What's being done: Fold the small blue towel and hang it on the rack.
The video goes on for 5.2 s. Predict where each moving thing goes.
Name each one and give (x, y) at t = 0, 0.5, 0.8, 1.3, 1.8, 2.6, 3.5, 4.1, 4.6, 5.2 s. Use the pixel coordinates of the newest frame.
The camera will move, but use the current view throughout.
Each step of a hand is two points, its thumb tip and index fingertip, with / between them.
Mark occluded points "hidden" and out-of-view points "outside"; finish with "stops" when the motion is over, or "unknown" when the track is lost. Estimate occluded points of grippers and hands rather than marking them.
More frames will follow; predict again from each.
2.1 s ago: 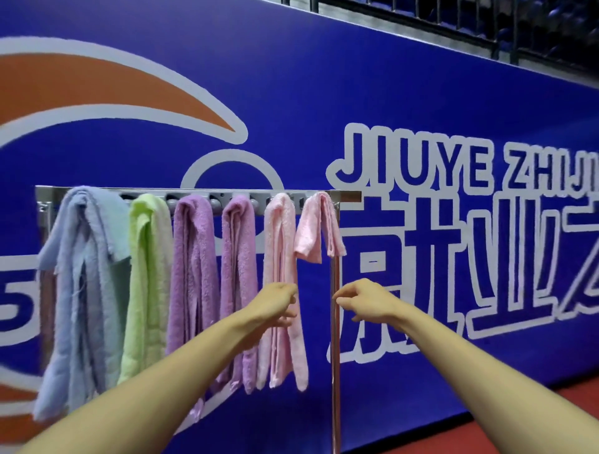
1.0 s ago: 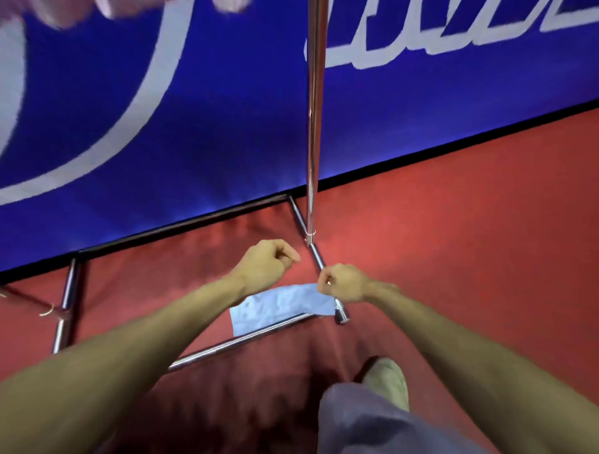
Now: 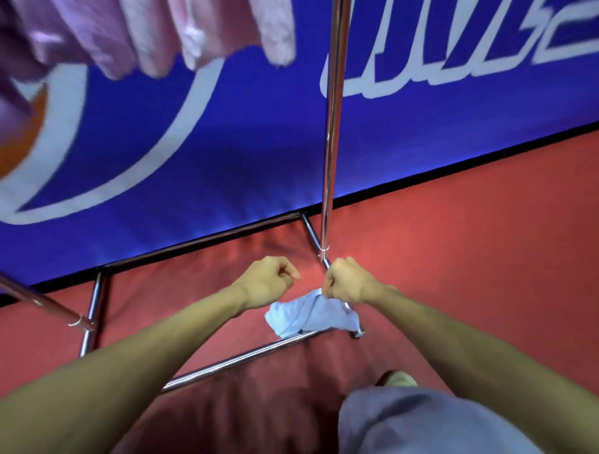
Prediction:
small blue towel: (312, 315) (264, 312) (173, 344) (159, 337) (155, 322) (182, 292) (163, 334) (162, 348) (184, 345) (157, 334)
left hand: (289, 278)/(300, 281) (208, 310)/(211, 274) (145, 331)/(144, 326) (108, 306)/(92, 313) (93, 296)/(81, 296) (41, 289)/(58, 302) (95, 285)/(117, 288) (85, 305)/(126, 294) (143, 325)/(138, 306) (69, 270)/(79, 282)
right hand: (337, 290)/(328, 298) (257, 245)/(228, 248) (168, 275)/(126, 285) (123, 299)/(108, 283) (116, 231)/(116, 249) (238, 181)/(249, 211) (96, 284)/(98, 283) (114, 300)/(107, 281) (156, 270)/(136, 287) (159, 255)/(150, 260)

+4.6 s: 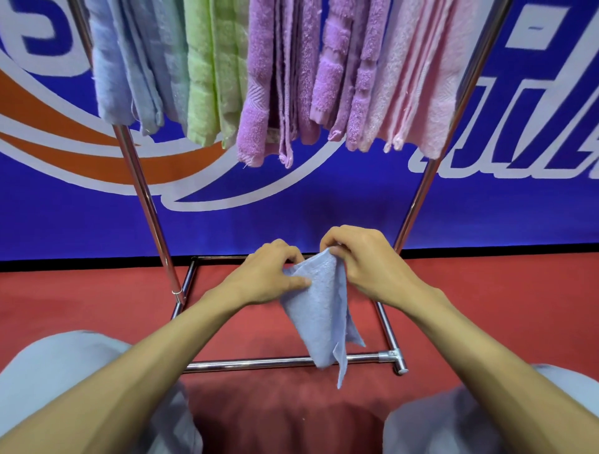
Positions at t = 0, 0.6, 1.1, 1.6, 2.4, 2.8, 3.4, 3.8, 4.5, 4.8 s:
small blue towel: (320, 305) (308, 293) (303, 292) (308, 293) (323, 291) (331, 292) (303, 261) (395, 155) outside outside
left hand: (310, 281)/(305, 271) (295, 237)/(293, 245) (286, 241)/(296, 226) (290, 248)/(301, 240) (324, 236)/(320, 237) (334, 254)/(338, 251) (332, 223)/(331, 223) (391, 166)/(381, 147) outside unknown
right hand: (335, 249)/(325, 255) (340, 241)/(330, 243) (317, 250)/(306, 249) (320, 252)/(308, 251) (334, 238)/(329, 235) (332, 225)/(328, 225) (346, 231)/(346, 199) (473, 53)/(467, 66) outside unknown

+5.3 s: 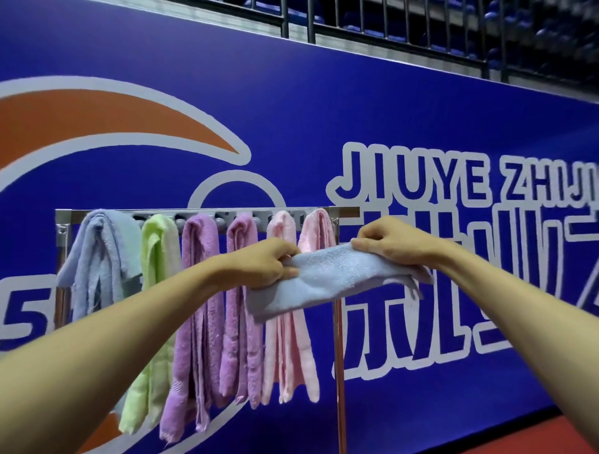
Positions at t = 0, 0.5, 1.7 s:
small blue towel: (332, 275) (312, 204) (320, 233)
left hand: (299, 271)/(296, 275) (278, 200)/(283, 197) (311, 251)/(317, 257)
right hand: (347, 239)/(362, 258) (329, 185)/(327, 201) (332, 235)/(325, 246)

